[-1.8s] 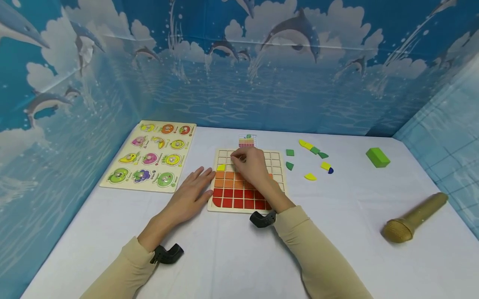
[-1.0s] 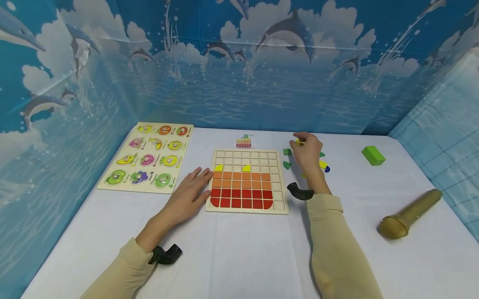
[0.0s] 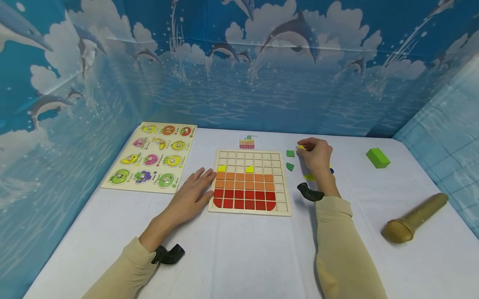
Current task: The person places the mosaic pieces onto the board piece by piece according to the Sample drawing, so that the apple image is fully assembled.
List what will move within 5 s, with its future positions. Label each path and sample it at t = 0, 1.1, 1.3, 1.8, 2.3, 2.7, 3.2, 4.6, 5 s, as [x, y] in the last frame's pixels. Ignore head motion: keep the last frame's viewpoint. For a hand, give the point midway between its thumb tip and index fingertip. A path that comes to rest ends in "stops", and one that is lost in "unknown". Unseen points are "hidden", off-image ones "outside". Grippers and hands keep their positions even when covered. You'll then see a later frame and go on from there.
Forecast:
yellow square mosaic tile: [302, 148] [237, 166] [232, 168] stops
right hand: [307, 146] [246, 160] [241, 164] [238, 167] [243, 160] [279, 141] [304, 142] [307, 151] [299, 145]

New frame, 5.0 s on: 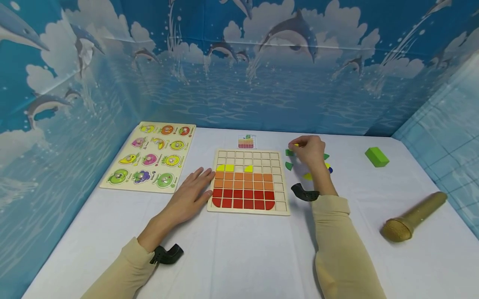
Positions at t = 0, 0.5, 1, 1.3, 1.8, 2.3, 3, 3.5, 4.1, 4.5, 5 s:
yellow quarter-circle mosaic tile: [296, 145] [264, 153] [240, 165] stops
yellow square mosaic tile: [327, 165] [327, 165] [327, 165] [327, 165] [327, 165] [327, 165] [327, 165] [326, 165] [324, 165] [319, 163] [282, 163]
right hand: [298, 144] [272, 149] [250, 162] [247, 165] [248, 162] [247, 164] [277, 157] [326, 158] [332, 165] [327, 162] [290, 164]

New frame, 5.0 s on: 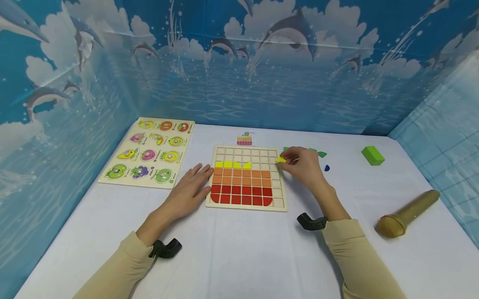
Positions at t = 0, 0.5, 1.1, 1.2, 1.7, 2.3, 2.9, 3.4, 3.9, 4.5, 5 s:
yellow square mosaic tile: [281, 160] [263, 165] [256, 166] stops
yellow quarter-circle mosaic tile: [307, 174] [307, 174] [307, 174] [307, 174] [307, 174] [305, 177] [304, 175] [302, 180] [296, 171] [272, 164] [264, 166]
right hand: [288, 161] [272, 166] [265, 169] [265, 169] [276, 163] [306, 170] [305, 172] [302, 176] [300, 176] [283, 162] [275, 165]

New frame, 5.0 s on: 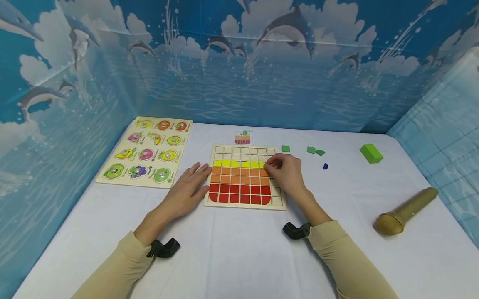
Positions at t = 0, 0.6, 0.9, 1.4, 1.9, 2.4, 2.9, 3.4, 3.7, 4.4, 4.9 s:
dark blue semicircle mosaic tile: [326, 166] [326, 166] [326, 166] [323, 167] [318, 165] [294, 162] [251, 155] [237, 156] stops
right hand: [273, 164] [307, 148] [332, 153] [331, 166] [325, 163] [303, 159] [261, 151] [245, 154] [243, 156] [274, 151] [294, 163]

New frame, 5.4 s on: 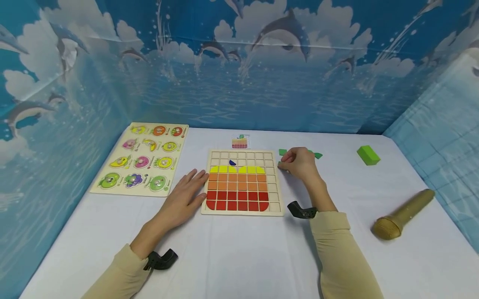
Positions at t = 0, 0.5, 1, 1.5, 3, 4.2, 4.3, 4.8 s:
green quarter-circle mosaic tile: [281, 166] [269, 162] [246, 155] [241, 156] stops
green square mosaic tile: [282, 152] [282, 152] [282, 152] [282, 152] [278, 154] [261, 150] [256, 152] [250, 155]
right hand: [289, 163] [274, 152] [254, 148] [251, 150] [286, 150] [270, 146] [266, 148] [259, 151]

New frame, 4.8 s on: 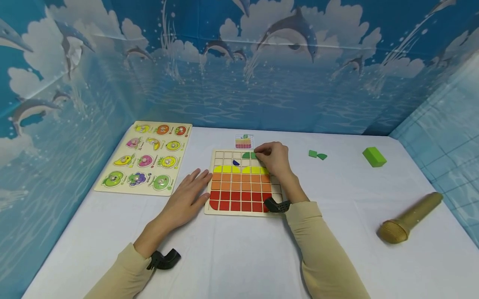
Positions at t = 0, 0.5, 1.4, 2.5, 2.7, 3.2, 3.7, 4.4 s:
green square mosaic tile: [313, 154] [313, 154] [309, 154] [256, 161] [249, 163] stops
right hand: [263, 151] [277, 145] [316, 151] [264, 155] [258, 157] [254, 162] [253, 161] [285, 145]

